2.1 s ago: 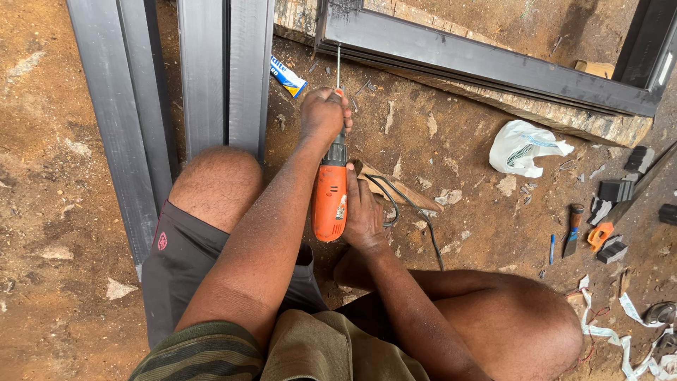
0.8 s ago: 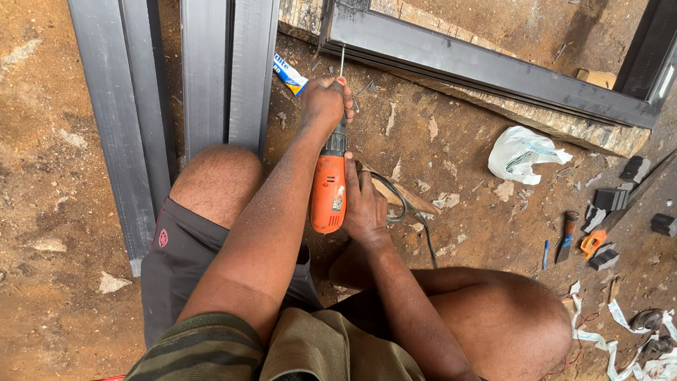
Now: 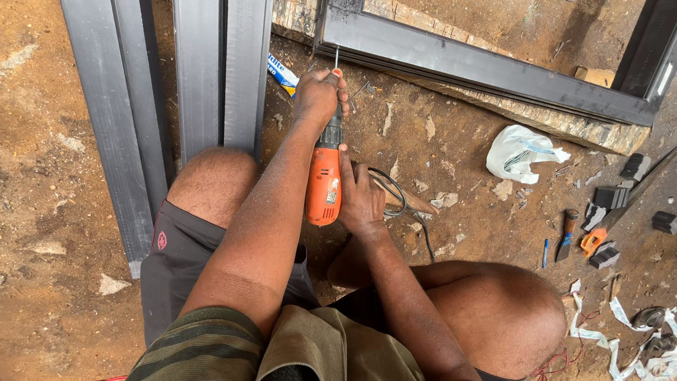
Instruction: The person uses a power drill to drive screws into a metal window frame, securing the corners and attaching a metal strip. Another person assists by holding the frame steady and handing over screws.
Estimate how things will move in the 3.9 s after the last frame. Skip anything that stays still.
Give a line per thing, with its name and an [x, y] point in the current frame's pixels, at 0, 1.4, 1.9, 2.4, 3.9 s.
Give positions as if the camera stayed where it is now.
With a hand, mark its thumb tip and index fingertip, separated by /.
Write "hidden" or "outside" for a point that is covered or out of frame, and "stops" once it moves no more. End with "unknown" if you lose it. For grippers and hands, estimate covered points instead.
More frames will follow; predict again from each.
orange power drill: [326, 171] [335, 160] [335, 156] [336, 150] [321, 225]
long silver screw: [337, 57] [339, 74] [339, 74] hidden hidden
left hand: [336, 73]/[343, 82] [345, 141]/[330, 162] [344, 143]/[332, 161] [347, 141]/[331, 158] [334, 187]/[319, 198]
right hand: [335, 187]/[347, 148] [347, 185]/[351, 144] [350, 177]/[351, 139] [352, 174]/[353, 138] [335, 241]/[339, 201]

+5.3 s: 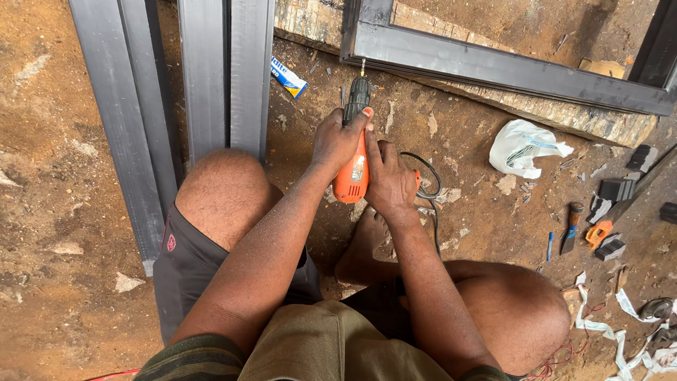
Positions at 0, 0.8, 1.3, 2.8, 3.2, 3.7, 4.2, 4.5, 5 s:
orange power drill: [354, 159] [358, 160] [361, 143] [355, 169] [356, 172] [353, 169] [349, 180] [398, 242] [545, 292]
left hand: [368, 112]/[357, 128] [375, 112]/[358, 126] [377, 160]/[347, 165] [370, 182]/[350, 190] [370, 182]/[354, 183] [359, 176]/[354, 177] [348, 174]/[361, 185] [395, 201]/[395, 214] [420, 225]/[408, 219]
right hand: [364, 168]/[373, 128] [364, 170]/[378, 130] [366, 160]/[382, 124] [365, 187]/[371, 153] [368, 189]/[368, 157] [372, 181]/[364, 142] [370, 193]/[358, 152] [427, 253]/[429, 201] [546, 312]/[580, 268]

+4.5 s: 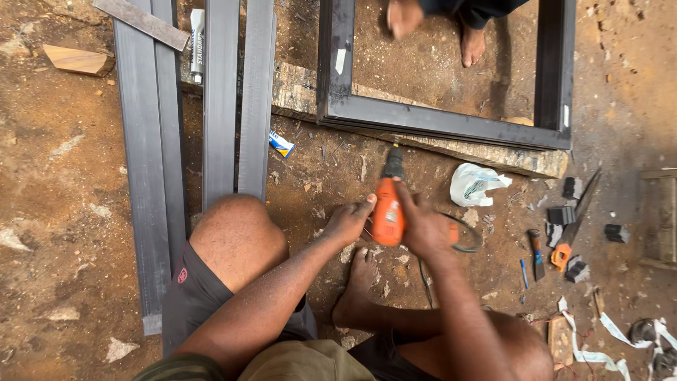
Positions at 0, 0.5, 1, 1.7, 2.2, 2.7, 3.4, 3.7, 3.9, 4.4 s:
orange power drill: [389, 206] [495, 245] [443, 235] [418, 229] stops
wooden club mallet: hidden [387, 218] [387, 218] [397, 204] [420, 183] [453, 72] [431, 19] [429, 24] [407, 32] [424, 158]
left hand: [371, 199]/[371, 218] [395, 209]/[383, 214] [392, 192]/[383, 201] [397, 191]/[388, 178] [404, 193]/[406, 160] [396, 85]/[367, 54] [327, 69]/[319, 60] [323, 70]/[316, 64] [326, 71]/[320, 65] [326, 72]/[321, 67]
right hand: [408, 226]/[397, 181] [504, 269]/[507, 225] [435, 253]/[455, 223] [432, 219]/[430, 200] [462, 182]/[444, 164] [487, 41]/[496, 37] outside outside outside [415, 135]/[422, 133]

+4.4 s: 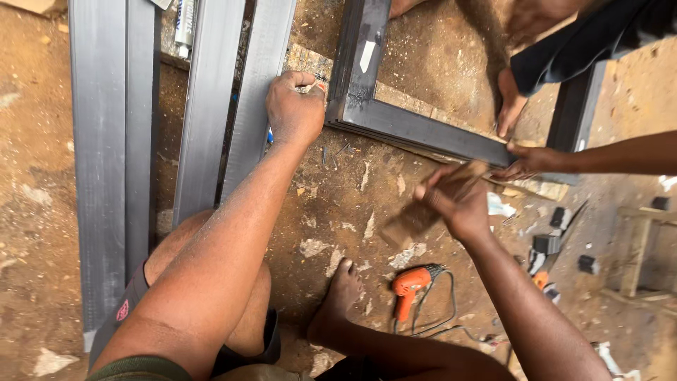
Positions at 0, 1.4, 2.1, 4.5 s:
wooden club mallet: [432, 205] [396, 237] [375, 224] [388, 219]
left hand: [317, 86]/[312, 79] [338, 89]/[334, 87] outside unknown
right hand: [422, 188]/[433, 184] [383, 208]/[401, 195] [374, 231]/[377, 219] [395, 187]/[397, 175]

